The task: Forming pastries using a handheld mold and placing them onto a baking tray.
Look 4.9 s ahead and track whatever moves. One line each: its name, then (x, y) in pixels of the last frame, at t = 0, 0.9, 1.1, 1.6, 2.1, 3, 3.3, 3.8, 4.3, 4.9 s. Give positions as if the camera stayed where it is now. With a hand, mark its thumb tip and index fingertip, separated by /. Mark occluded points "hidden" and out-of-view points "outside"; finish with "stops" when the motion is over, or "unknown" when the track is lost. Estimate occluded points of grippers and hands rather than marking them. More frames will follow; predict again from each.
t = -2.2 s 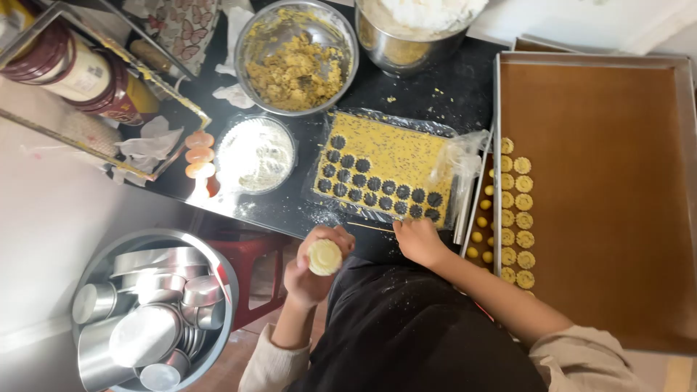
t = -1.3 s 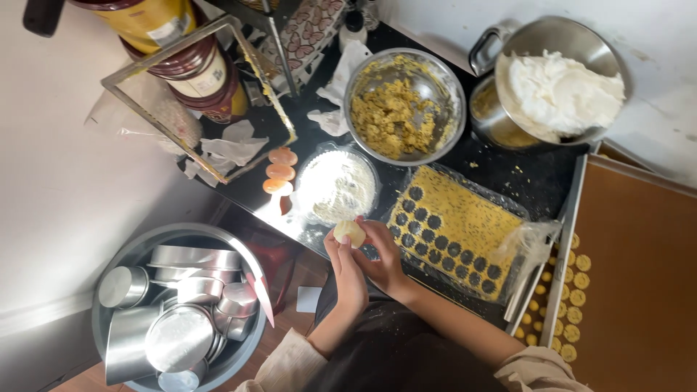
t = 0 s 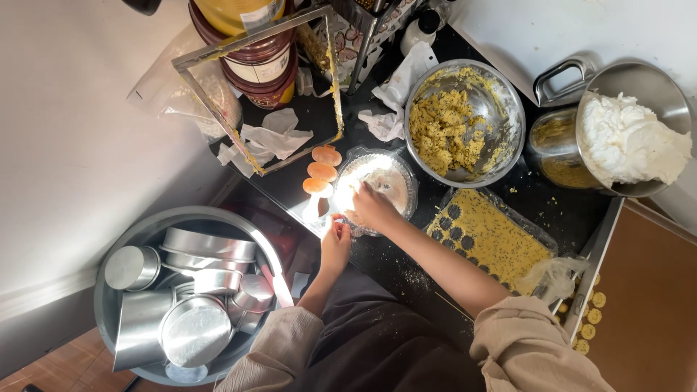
small cream plastic pastry mold: (357, 191) (377, 174) (363, 176) (375, 175) (476, 206) (461, 203) (459, 203) stops
left hand: (347, 225)/(344, 217) (333, 260)/(329, 251) (328, 268)/(324, 258) (325, 267)/(322, 254) (330, 267)/(329, 256) (332, 264)/(332, 253) (335, 261)/(334, 249) (435, 236)/(439, 221) (460, 213)/(458, 190) (457, 215)/(460, 191)
right hand: (363, 203)/(365, 200) (367, 182)/(375, 163) (363, 188)/(366, 171) (366, 183)/(376, 164) (468, 211)/(480, 196) (461, 213)/(463, 190) (461, 213)/(462, 186) (455, 215)/(457, 194) (458, 206)/(463, 202) (454, 210)/(459, 203)

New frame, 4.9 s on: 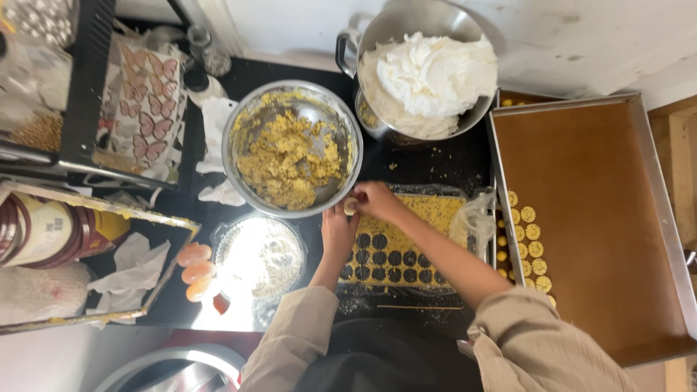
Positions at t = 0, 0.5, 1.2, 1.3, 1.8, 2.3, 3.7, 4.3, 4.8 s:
small cream plastic pastry mold: (351, 205) (372, 253) (421, 326) (434, 333) (514, 347) (572, 360) outside outside (592, 379)
round yellow seeded pastry: hidden (383, 256) (424, 327) (438, 334) (521, 348) (600, 366) outside outside (617, 367)
left hand: (357, 213)/(344, 191) (357, 247)/(372, 245) (395, 304)/(417, 305) (409, 308)/(432, 311) (483, 320)/(504, 319) (563, 354)/(566, 347) outside outside outside
right hand: (353, 209)/(354, 199) (374, 276)/(378, 237) (414, 338)/(433, 311) (429, 344)/(448, 316) (512, 365)/(534, 338) outside/(571, 337) outside/(662, 390) outside/(639, 377) (607, 361)/(581, 341)

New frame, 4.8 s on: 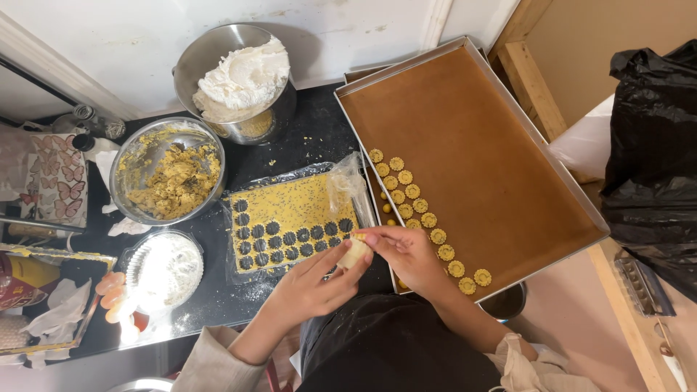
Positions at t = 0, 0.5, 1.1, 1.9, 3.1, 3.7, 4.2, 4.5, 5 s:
small cream plastic pastry mold: (354, 255) (317, 260) (287, 305) (294, 304) (222, 311) (226, 301) (238, 252) (263, 226) (264, 225)
round yellow seeded pastry: (359, 236) (393, 196) (389, 158) stops
left hand: (344, 267)/(349, 272) (328, 273)/(319, 276) (301, 309)/(289, 313) (308, 311)/(297, 314) (219, 319)/(216, 299) (216, 307)/(232, 293) (219, 290)/(241, 280) (219, 303)/(237, 292) (216, 301)/(229, 293)
right hand: (370, 240)/(358, 234) (393, 198)/(390, 193) (387, 158)/(388, 150) (388, 155)/(390, 148) (234, 316)/(205, 301) (225, 316)/(208, 293) (237, 265)/(233, 242) (270, 236)/(259, 224) (271, 234)/(261, 222)

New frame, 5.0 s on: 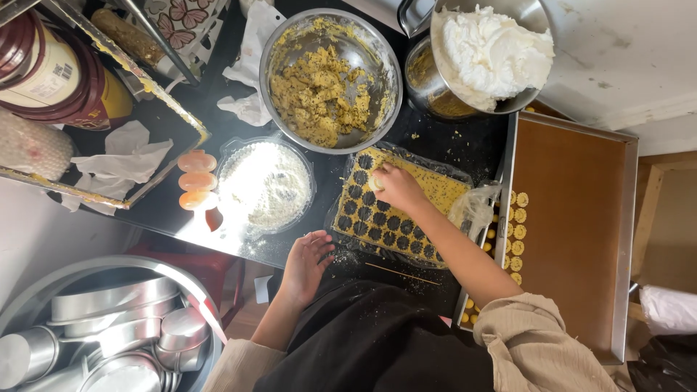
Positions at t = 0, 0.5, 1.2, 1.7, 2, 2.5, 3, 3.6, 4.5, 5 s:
small cream plastic pastry mold: (377, 181) (373, 182) (373, 181) (377, 186) (375, 184) (380, 184) (450, 272) (494, 309) (568, 362) (572, 365)
round yellow seeded pastry: hidden hidden hidden hidden hidden (387, 187) (452, 269) (495, 307) (589, 359) (592, 356)
left hand: (310, 236)/(323, 234) (311, 236)/(324, 233) (368, 204)/(365, 184) (382, 193)/(376, 176) (379, 195)/(375, 177) (377, 179)/(379, 184) (435, 247)/(455, 258) (475, 283)/(492, 289) (556, 368)/(551, 334) (562, 376)/(555, 342)
right hand: (379, 194)/(374, 175) (379, 194)/(369, 174) (376, 197)/(367, 174) (378, 188)/(379, 179) (377, 184)/(381, 178) (397, 213)/(412, 179) (442, 283)/(471, 257) (496, 320)/(522, 302) (590, 385)/(616, 361) (604, 377)/(615, 358)

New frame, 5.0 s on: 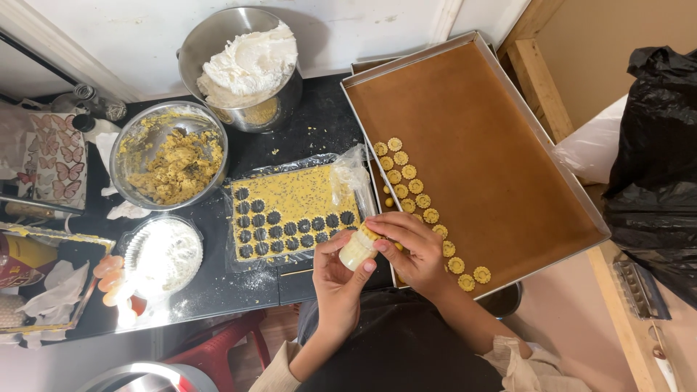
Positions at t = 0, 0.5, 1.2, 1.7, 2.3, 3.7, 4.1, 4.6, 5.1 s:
small cream plastic pastry mold: (357, 250) (361, 252) (354, 240) (356, 229) (357, 219) (294, 254) (306, 252) (315, 251) (315, 254)
round yellow seeded pastry: (370, 233) (373, 235) (364, 221) (365, 212) (362, 204) (454, 219) (470, 257) (473, 260) (474, 261)
left hand: (371, 264)/(348, 241) (377, 265)/(352, 247) (364, 252)/(366, 253) (365, 244)/(371, 248) (354, 238)/(367, 231) (297, 274)/(303, 261) (308, 265)/(315, 261) (314, 265)/(325, 260) (316, 267)/(324, 263)
right hand: (373, 243)/(372, 223) (371, 243)/(370, 222) (369, 229)/(362, 213) (368, 224)/(362, 205) (368, 208)/(358, 203) (452, 220)/(452, 212) (468, 258)/(469, 250) (474, 260)/(475, 253) (475, 262)/(478, 255)

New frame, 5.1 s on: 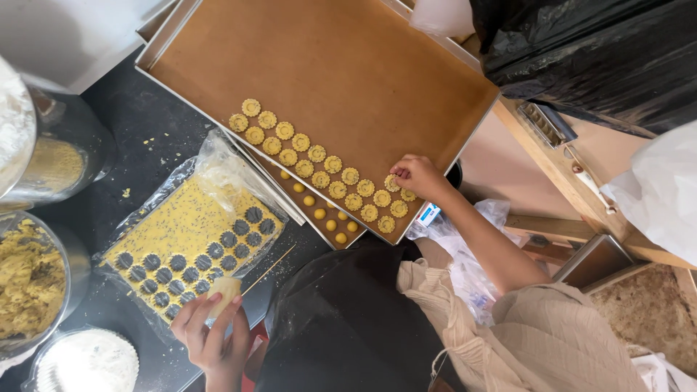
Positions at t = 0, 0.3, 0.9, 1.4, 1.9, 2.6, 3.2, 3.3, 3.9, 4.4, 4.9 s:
small cream plastic pastry mold: (223, 296) (227, 291) (226, 324) (208, 333) (196, 254) (200, 255) (203, 253) (204, 252) (200, 258) (202, 260) (198, 264)
left hand: (235, 305)/(238, 301) (231, 311)/(206, 284) (206, 350)/(225, 295) (209, 334)/(219, 311) (191, 355)/(211, 327) (177, 355)/(187, 337) (164, 328)/(171, 314) (170, 321)/(177, 308) (207, 269)/(189, 258) (207, 262)/(189, 259) (208, 263)/(189, 260)
right hand: (393, 181)/(393, 173) (333, 215)/(327, 197) (237, 335)/(208, 319) (213, 346)/(184, 330) (206, 262)/(185, 251) (216, 259)/(188, 253) (217, 258)/(195, 253) (217, 258)/(196, 253) (217, 261)/(197, 253) (203, 258)/(202, 251) (195, 265)/(186, 251)

